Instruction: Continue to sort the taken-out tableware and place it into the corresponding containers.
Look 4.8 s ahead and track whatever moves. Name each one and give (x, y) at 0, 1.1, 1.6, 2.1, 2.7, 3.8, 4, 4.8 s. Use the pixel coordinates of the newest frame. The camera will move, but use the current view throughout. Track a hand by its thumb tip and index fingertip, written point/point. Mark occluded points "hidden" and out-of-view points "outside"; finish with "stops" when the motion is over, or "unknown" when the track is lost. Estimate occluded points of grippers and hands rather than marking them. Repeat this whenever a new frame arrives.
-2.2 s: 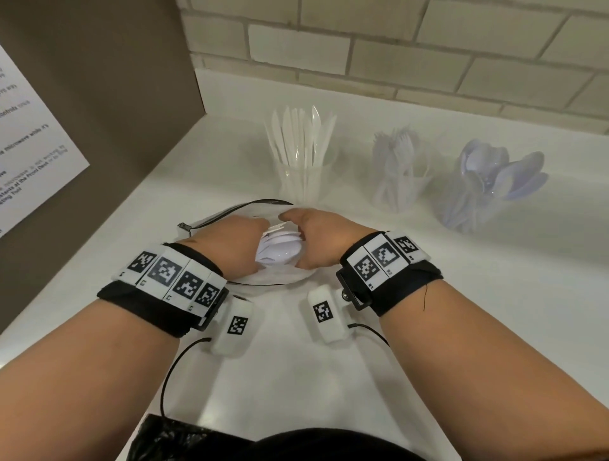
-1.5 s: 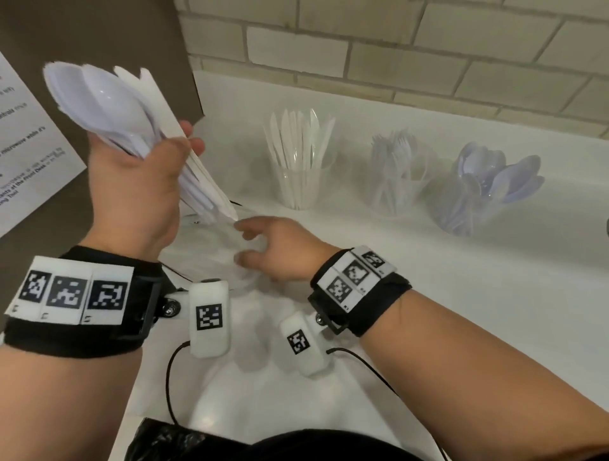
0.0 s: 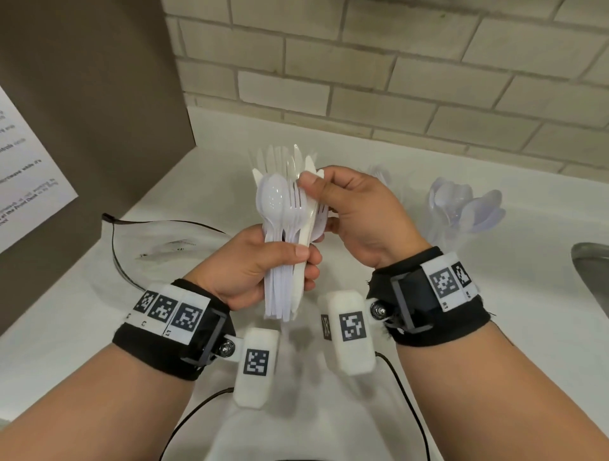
bunch of white plastic cutlery with spoons: (284, 238) (287, 211) (298, 220) (290, 225) (201, 208) (268, 208) (285, 213) (257, 197)
few white plastic knives: (304, 233) (344, 185) (347, 185) (409, 117) (304, 132) hidden hidden hidden
left hand: (309, 250)/(319, 237) (288, 222)/(272, 202) (295, 232)/(281, 204) (290, 237)/(278, 215) (227, 203)/(226, 209) (298, 192)/(311, 185) (310, 195)/(322, 190) (275, 177)/(284, 178)
right hand: (301, 181)/(304, 196) (289, 182)/(304, 174) (298, 174)/(316, 180) (401, 60)/(395, 80) (299, 107)/(303, 103) (288, 164)/(297, 187) (303, 174)/(307, 203) (297, 263)/(286, 213)

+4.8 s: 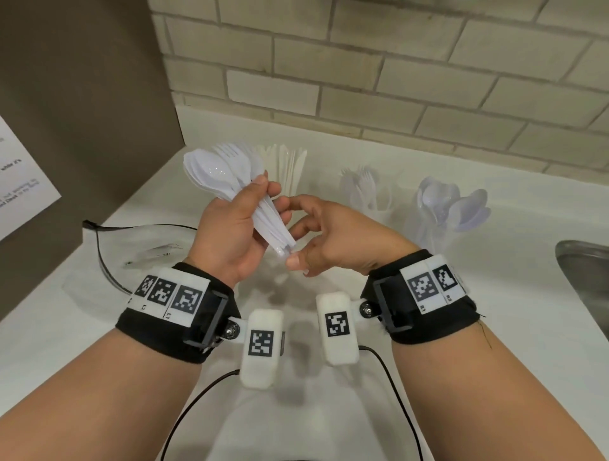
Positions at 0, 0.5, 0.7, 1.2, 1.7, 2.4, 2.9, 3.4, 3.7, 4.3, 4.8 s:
bunch of white plastic cutlery with spoons: (245, 197) (250, 205) (266, 215) (263, 215) (258, 217) (270, 222) (264, 208) (270, 201) (272, 198) (279, 207) (296, 202)
bunch of white plastic forks: hidden hidden hidden (324, 179) (326, 188) (326, 202) (334, 189) (308, 201) (315, 200) (398, 137) (432, 144)
left hand: (263, 177)/(271, 177) (273, 183)/(277, 194) (292, 203)/(299, 202) (292, 208)/(298, 210) (282, 198)/(298, 197) (292, 203)/(313, 218) (295, 214)/(286, 215) (301, 237)/(291, 210) (288, 204)/(298, 199) (284, 197)/(298, 208) (300, 195)/(312, 207)
right hand: (285, 263)/(274, 213) (294, 247)/(278, 207) (291, 177)/(289, 184) (332, 145)/(321, 153) (304, 168)/(305, 179) (287, 193)/(302, 209) (304, 174)/(314, 177) (278, 215)/(285, 209) (291, 203)/(294, 202) (378, 141)/(383, 121) (414, 134)/(442, 118)

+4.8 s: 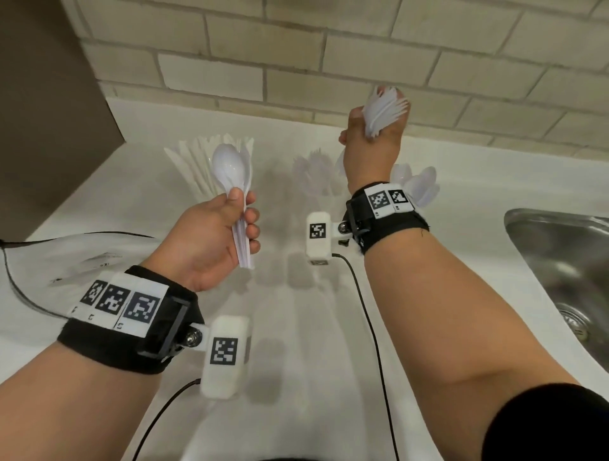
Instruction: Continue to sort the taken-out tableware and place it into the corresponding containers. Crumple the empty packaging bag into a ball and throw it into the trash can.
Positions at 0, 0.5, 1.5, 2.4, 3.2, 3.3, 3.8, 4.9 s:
bunch of white plastic cutlery with spoons: (237, 195) (247, 200) (303, 214) hidden hidden hidden hidden hidden
clear plastic bag with black zip edge: (71, 271) (71, 271) (71, 271) (71, 271) (241, 234) (237, 237) (259, 245) (271, 226)
left hand: (241, 187)/(255, 199) (253, 189)/(267, 200) (307, 222)/(319, 229) (213, 294)/(219, 252) (237, 207)/(246, 166) (209, 192)/(216, 160) (261, 257)/(265, 238) (166, 214)/(158, 198)
right hand: (357, 114)/(382, 95) (342, 135)/(343, 121) (288, 174)/(294, 158) (390, 167)/(393, 168) (230, 295)/(232, 236) (242, 271)/(240, 240) (275, 238)/(262, 225) (319, 226)/(310, 210)

